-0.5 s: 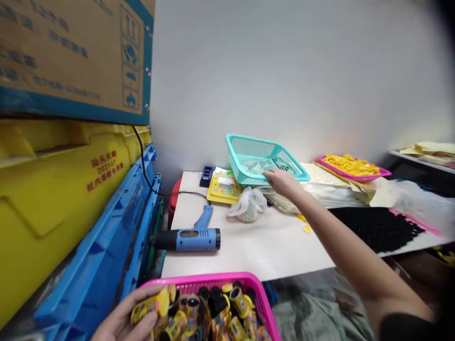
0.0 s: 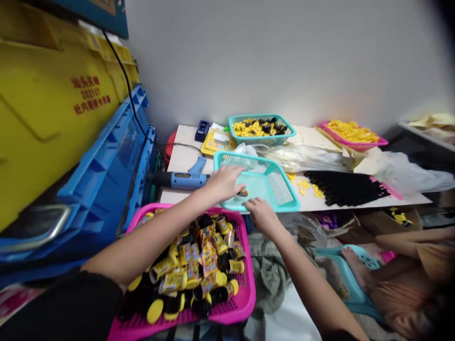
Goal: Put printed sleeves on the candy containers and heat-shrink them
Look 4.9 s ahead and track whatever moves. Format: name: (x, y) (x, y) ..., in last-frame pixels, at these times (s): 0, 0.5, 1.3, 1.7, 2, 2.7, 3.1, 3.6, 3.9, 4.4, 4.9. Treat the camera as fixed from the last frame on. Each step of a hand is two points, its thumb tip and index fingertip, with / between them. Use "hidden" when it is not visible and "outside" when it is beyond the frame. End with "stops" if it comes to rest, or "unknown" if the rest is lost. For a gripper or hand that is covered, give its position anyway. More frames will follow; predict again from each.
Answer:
black candy container with yellow cap: (242, 191) (258, 198) (258, 198) (258, 198) (258, 198) (258, 198) hidden hidden hidden hidden hidden
printed yellow sleeve: (242, 191) (258, 198) (258, 198) (258, 198) (258, 198) (258, 198) hidden hidden hidden hidden hidden
sleeved candy container: hidden hidden hidden hidden hidden hidden (241, 294) (246, 266) hidden hidden hidden
sleeved candy container: hidden hidden hidden hidden hidden hidden hidden (162, 220) (162, 220) (218, 187) hidden
left hand: (246, 186)/(247, 171) (187, 233)/(189, 215) (184, 241)/(184, 230) (209, 202)/(213, 189) (203, 216)/(200, 207) (167, 242)/(164, 233) (232, 195)/(227, 164) (148, 229)/(149, 217) (146, 230)/(142, 223) (150, 225)/(140, 231) (173, 206)/(180, 180)
right hand: (250, 211)/(244, 211) (220, 233)/(222, 221) (229, 238)/(229, 221) (225, 245)/(231, 227) (248, 203)/(261, 186) (235, 270)/(231, 262) (247, 224)/(247, 215) (247, 267)/(248, 260) (177, 226)/(179, 212) (218, 200)/(225, 183) (176, 267)/(189, 255)

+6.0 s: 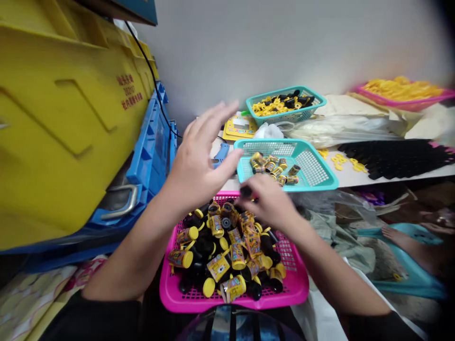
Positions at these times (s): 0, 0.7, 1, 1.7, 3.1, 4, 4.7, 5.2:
sleeved candy container: (187, 235) (184, 231) (239, 169) hidden hidden hidden hidden hidden
left hand: (238, 155)/(238, 128) (178, 238)/(178, 234) (235, 186)/(228, 168) (209, 220)/(211, 215) (181, 253)/(187, 245) unknown
right hand: (237, 200)/(240, 188) (249, 183)/(252, 166) (224, 216)/(217, 205) (218, 205)/(207, 199) (252, 182)/(258, 175) (258, 224)/(265, 211) (269, 179)/(277, 169) (259, 278)/(247, 265)

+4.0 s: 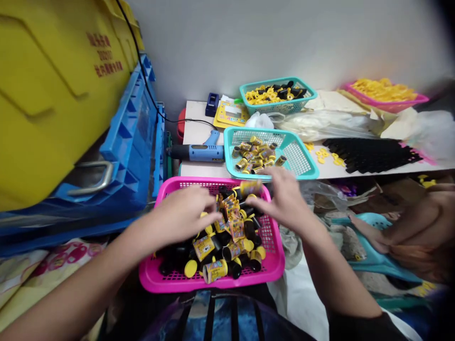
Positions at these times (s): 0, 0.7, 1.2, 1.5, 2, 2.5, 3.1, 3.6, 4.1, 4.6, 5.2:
sleeved candy container: (215, 271) (215, 271) (215, 271) (218, 269) (227, 211) hidden hidden hidden hidden hidden hidden
printed yellow sleeve: hidden hidden hidden hidden hidden hidden hidden hidden hidden (196, 195) (165, 196)
right hand: (241, 206)/(249, 195) (255, 165)/(264, 155) (240, 256)/(229, 246) (266, 190)/(266, 179) (246, 251)/(246, 241) (267, 227)/(257, 210) (254, 269)/(252, 253) (268, 270)/(257, 266) (233, 185)/(238, 180) (194, 194)/(209, 200) (182, 197)/(175, 191)

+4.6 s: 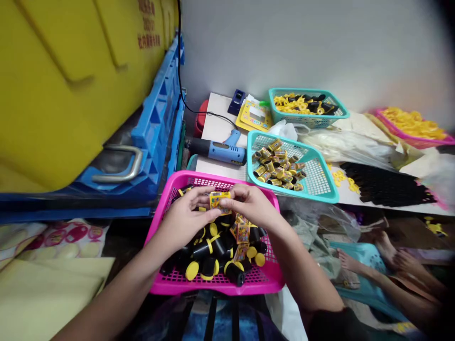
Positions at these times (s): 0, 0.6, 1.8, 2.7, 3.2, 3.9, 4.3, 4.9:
black candy container with yellow cap: hidden (198, 191) (226, 204) (225, 214) (220, 206) hidden hidden hidden
printed yellow sleeve: (220, 200) (189, 196) (208, 204) (218, 213) (214, 204) hidden hidden hidden
printed yellow sleeve: hidden hidden hidden hidden hidden (239, 215) (236, 214) (222, 207)
left hand: (216, 207)/(211, 191) (191, 194)/(184, 175) (225, 209)/(216, 195) (233, 223)/(226, 206) (229, 206)/(225, 195) (214, 197)/(215, 194) (217, 202)/(220, 199) (222, 203)/(215, 200)
right hand: (219, 199)/(231, 207) (199, 197)/(193, 189) (232, 211)/(226, 197) (237, 215)/(211, 196) (245, 203)/(218, 189) (242, 214)/(247, 218) (243, 212)/(242, 216) (223, 198)/(231, 208)

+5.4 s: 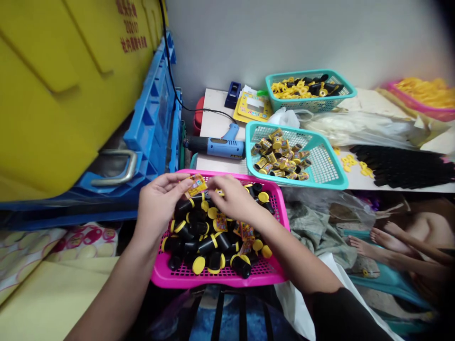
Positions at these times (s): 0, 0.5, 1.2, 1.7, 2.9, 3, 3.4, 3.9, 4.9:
black candy container with yellow cap: hidden (237, 180) (221, 194) (227, 203) hidden hidden hidden hidden hidden
printed yellow sleeve: (197, 185) (205, 193) (215, 195) (223, 202) hidden hidden hidden hidden hidden
black candy container with yellow cap: hidden hidden hidden hidden hidden hidden hidden (281, 197) (261, 190)
printed yellow sleeve: hidden hidden hidden hidden hidden hidden (241, 199) (241, 187) (247, 188)
left hand: (197, 180)/(189, 175) (201, 186)/(199, 187) (217, 197)/(214, 188) (239, 208)/(235, 195) (218, 189)/(218, 191) (219, 189)/(217, 192) (243, 188)/(234, 178) (245, 184)/(238, 184) (248, 183)/(249, 182)
right hand: (210, 194)/(205, 190) (236, 187)/(234, 176) (224, 205)/(221, 188) (240, 195)/(222, 192) (215, 221)/(217, 215) (219, 217)/(219, 216) (248, 201)/(245, 189) (274, 192)/(269, 190) (263, 192)/(263, 184)

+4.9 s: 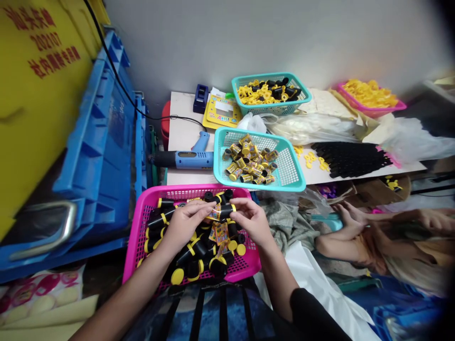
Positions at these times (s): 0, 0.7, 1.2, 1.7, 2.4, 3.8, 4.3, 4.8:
black candy container with yellow cap: (227, 211) (216, 219) (220, 221) (225, 222) hidden hidden hidden hidden
printed yellow sleeve: (213, 212) (213, 219) (217, 220) (222, 222) hidden hidden hidden hidden
black candy container with yellow cap: hidden hidden hidden hidden hidden hidden (243, 202) (233, 211)
printed yellow sleeve: hidden hidden hidden hidden (217, 212) (210, 204) (215, 208) (219, 213)
left hand: (213, 208)/(215, 203) (225, 223)/(221, 212) (229, 225)/(226, 212) (235, 226)/(231, 216) (211, 210)/(210, 213) (213, 203)/(205, 198) (214, 202)/(212, 205) (218, 206)/(217, 207)
right hand: (228, 215)/(230, 203) (226, 214)/(215, 208) (231, 217)/(222, 197) (241, 226)/(228, 202) (236, 212)/(240, 199) (241, 220)/(236, 213) (241, 208)/(242, 198) (231, 210)/(231, 206)

